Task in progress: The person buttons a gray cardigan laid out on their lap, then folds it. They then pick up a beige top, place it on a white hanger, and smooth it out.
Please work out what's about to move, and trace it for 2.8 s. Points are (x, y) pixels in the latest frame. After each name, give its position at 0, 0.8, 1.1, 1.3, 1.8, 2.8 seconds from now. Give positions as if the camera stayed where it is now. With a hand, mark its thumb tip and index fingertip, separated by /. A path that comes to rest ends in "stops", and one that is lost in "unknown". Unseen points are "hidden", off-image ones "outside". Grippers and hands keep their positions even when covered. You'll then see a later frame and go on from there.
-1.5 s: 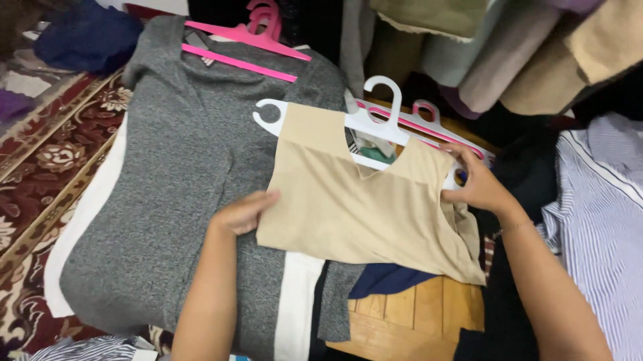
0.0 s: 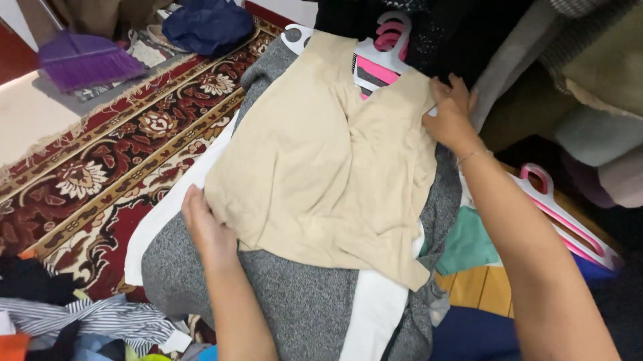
beige sleeveless top: (327, 170) (326, 178) (326, 183) (321, 199) (309, 209) (311, 201)
white plastic hanger: (378, 60) (381, 81) (381, 81) (386, 90) (378, 101) (369, 65)
left hand: (194, 192)/(189, 189) (202, 217)/(192, 200) (188, 208)/(173, 190) (152, 196)/(138, 182) (212, 194)/(205, 177) (323, 191)/(316, 166)
right hand: (423, 116)/(432, 79) (398, 275)/(413, 269) (434, 269)/(421, 281) (448, 286)/(430, 302) (417, 276)/(411, 278) (410, 127)/(430, 88)

